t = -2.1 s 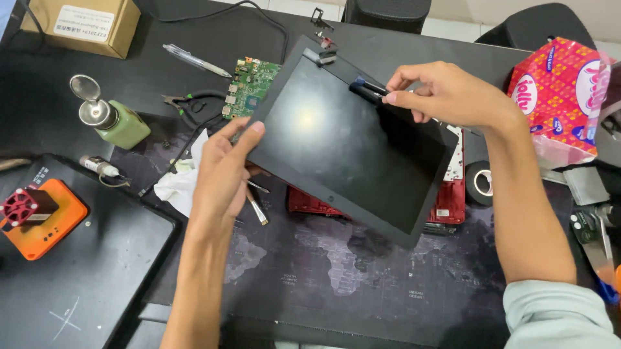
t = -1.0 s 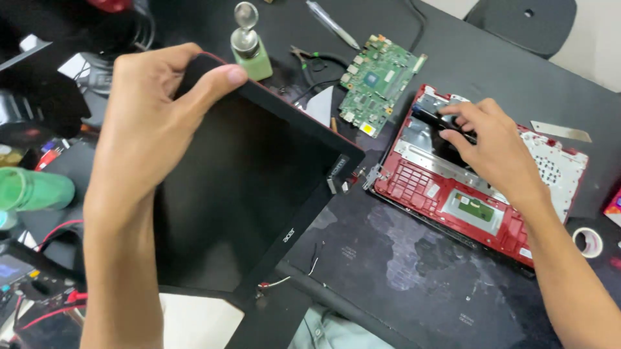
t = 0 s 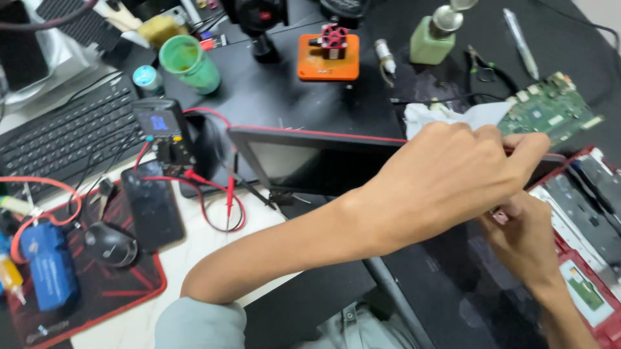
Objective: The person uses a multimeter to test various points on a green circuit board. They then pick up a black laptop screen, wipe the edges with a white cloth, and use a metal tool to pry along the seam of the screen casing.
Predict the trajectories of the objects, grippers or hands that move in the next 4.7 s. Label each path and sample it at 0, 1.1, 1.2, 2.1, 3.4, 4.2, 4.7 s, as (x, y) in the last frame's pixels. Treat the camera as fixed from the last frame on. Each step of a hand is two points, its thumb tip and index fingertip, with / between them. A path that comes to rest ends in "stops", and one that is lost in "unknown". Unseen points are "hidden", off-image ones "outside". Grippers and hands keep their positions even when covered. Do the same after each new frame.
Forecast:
black laptop screen with red lid: (378, 167) (384, 164) (372, 162) (316, 146) (308, 147) (305, 148) (299, 158)
metal pry tool: hidden hidden hidden (483, 179) (541, 142) outside outside
left hand: (499, 169)/(500, 146) (285, 171)/(283, 157) (275, 166)/(273, 154) (451, 137)/(444, 117) (420, 129)/(437, 105) (443, 125)/(443, 101) (441, 133)/(444, 104)
right hand: (476, 211)/(478, 202) (444, 187)/(445, 171) (435, 181)/(438, 167) (508, 167)/(503, 157) (555, 147)/(557, 141) (565, 114)/(569, 108) (528, 101)/(553, 97)

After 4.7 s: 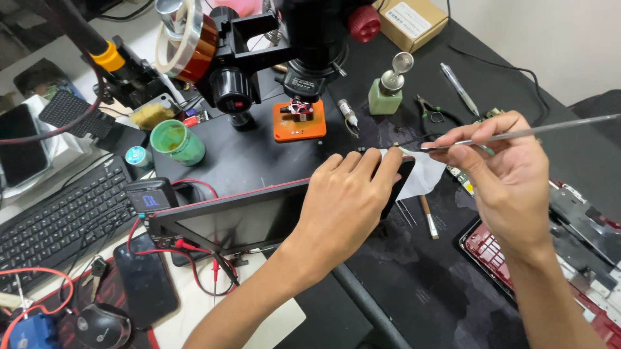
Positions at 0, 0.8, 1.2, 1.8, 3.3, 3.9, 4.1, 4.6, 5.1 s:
black laptop screen with red lid: (277, 215) (287, 213) (287, 210) (290, 209) (285, 215) stops
metal pry tool: (524, 133) (538, 151) (513, 137) (501, 100) (488, 150) (438, 121) (425, 115) (437, 119) (423, 108)
left hand: (395, 179)/(392, 155) (404, 179)/(397, 155) (397, 179)/(396, 160) (393, 180)/(394, 167) (346, 202)/(353, 168) (332, 193)/(322, 163) (333, 195)/(323, 165) (330, 192)/(319, 157) (332, 193)/(319, 159)
right hand: (460, 144)/(478, 140) (462, 155)/(483, 147) (460, 143)/(482, 137) (452, 131)/(460, 127) (460, 149)/(471, 145) (385, 149)/(394, 134) (377, 151)/(382, 135) (394, 147)/(401, 129) (370, 153)/(379, 133)

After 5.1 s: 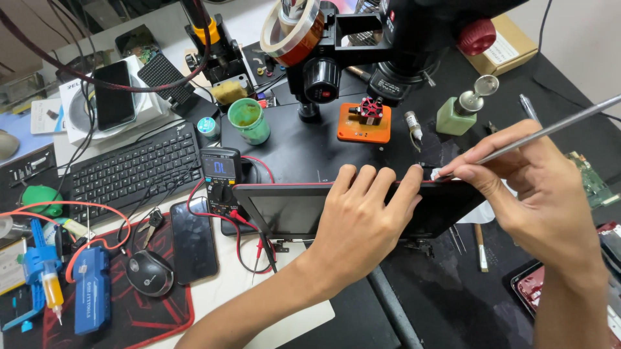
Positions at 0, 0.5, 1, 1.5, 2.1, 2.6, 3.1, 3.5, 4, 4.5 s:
metal pry tool: (536, 136) (520, 117) (514, 124) (515, 131) (496, 109) (469, 97) (447, 102) (424, 106) (431, 101) (496, 133)
left hand: (416, 200)/(413, 165) (413, 201)/(411, 168) (413, 202)/(410, 167) (410, 205)/(408, 164) (379, 199)/(371, 182) (379, 201)/(371, 188) (379, 202)/(370, 192) (377, 202)/(371, 191) stops
right hand: (462, 170)/(476, 153) (442, 172)/(451, 156) (448, 166)/(458, 149) (447, 169)/(460, 153) (426, 161)/(435, 146) (422, 152)/(426, 140) (413, 156)/(416, 143) (406, 153)/(406, 150) (405, 154)/(404, 148) (412, 170)/(422, 163)

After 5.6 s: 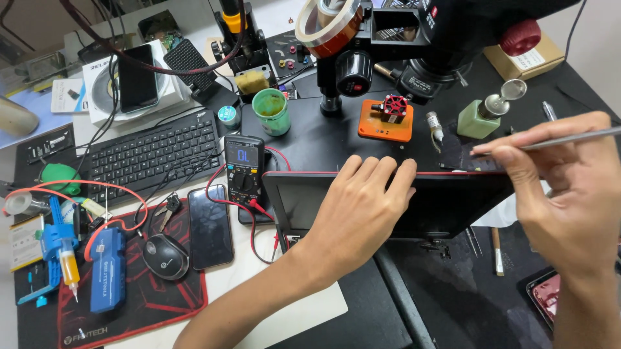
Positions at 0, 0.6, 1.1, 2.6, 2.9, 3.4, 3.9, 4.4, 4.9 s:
black laptop screen with red lid: (386, 204) (394, 200) (392, 197) (403, 197) (405, 201) (385, 237) (372, 244) (366, 246) (366, 250)
metal pry tool: (563, 141) (602, 173) (528, 191) (494, 202) stops
left hand: (409, 194)/(407, 166) (401, 196)/(425, 156) (412, 191)/(427, 159) (408, 167)/(417, 139) (400, 166)/(391, 149) (360, 181)/(345, 149) (355, 163)/(344, 143) (347, 164)/(335, 148) (350, 164)/(337, 148)
right hand: (502, 144)/(526, 131) (566, 166)/(569, 165) (513, 217)/(523, 205) (479, 206)/(486, 198) (493, 167)/(496, 164) (416, 165)/(419, 157) (396, 174)/(400, 161) (383, 178)/(388, 165) (368, 169)/(371, 158)

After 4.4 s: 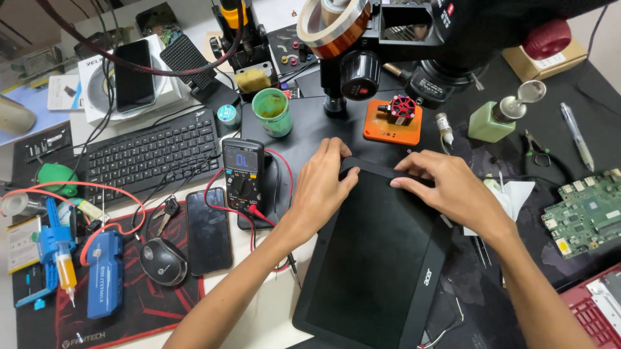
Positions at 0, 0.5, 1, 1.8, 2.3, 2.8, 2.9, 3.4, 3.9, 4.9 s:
black laptop screen with red lid: (374, 257) (374, 261) (374, 260) (382, 266) (384, 256) (383, 251) (384, 251) (375, 238) (394, 258) (392, 301)
metal pry tool: (503, 199) (503, 199) (503, 199) (503, 199) (524, 214) (513, 202) (508, 202) (475, 245) (484, 198) outside
left hand: (355, 169)/(343, 153) (358, 170)/(344, 153) (362, 174)/(347, 152) (369, 180)/(367, 168) (370, 171)/(368, 157) (364, 160)/(362, 148) (362, 158)/(359, 146) (341, 154)/(337, 141) (317, 228)/(311, 193) (316, 320)/(320, 270)
right hand: (393, 186)/(398, 172) (377, 177)/(381, 164) (375, 181)/(382, 167) (527, 246)/(530, 233) (520, 246)/(533, 228) (535, 224)/(523, 227) (526, 222)/(513, 232) (447, 261)/(465, 268) (458, 236)/(486, 228) outside

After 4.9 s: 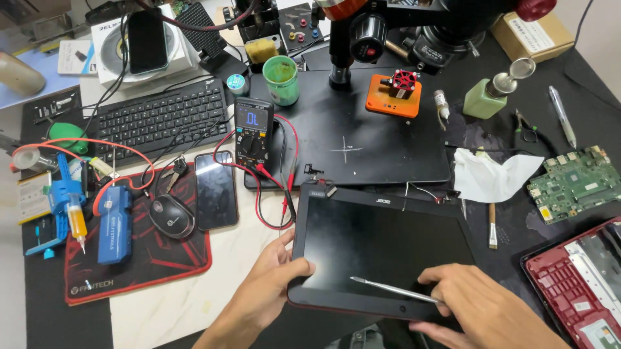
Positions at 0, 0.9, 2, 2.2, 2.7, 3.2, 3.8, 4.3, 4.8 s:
black laptop screen with red lid: (383, 252) (404, 204) (408, 168) (410, 167) (418, 167) (413, 168) (412, 166) (416, 170) (426, 164)
metal pry tool: (403, 292) (479, 172) outside (616, 133) (600, 168) (596, 139) outside outside outside
left hand: (312, 266)/(317, 228) (368, 212)/(385, 190) (434, 183)/(448, 167) (435, 183)/(448, 165) (438, 187)/(450, 165) (441, 185)/(450, 165) (436, 177)/(449, 163) (448, 182)/(447, 166) (478, 187)/(472, 162)
right hand: (424, 331)/(452, 306) (451, 220)/(500, 208) (512, 166)/(537, 152) (506, 165)/(528, 151) (498, 171)/(525, 160) (516, 160)/(541, 147) (551, 175)/(582, 163) (583, 189)/(614, 180) (591, 197)/outside

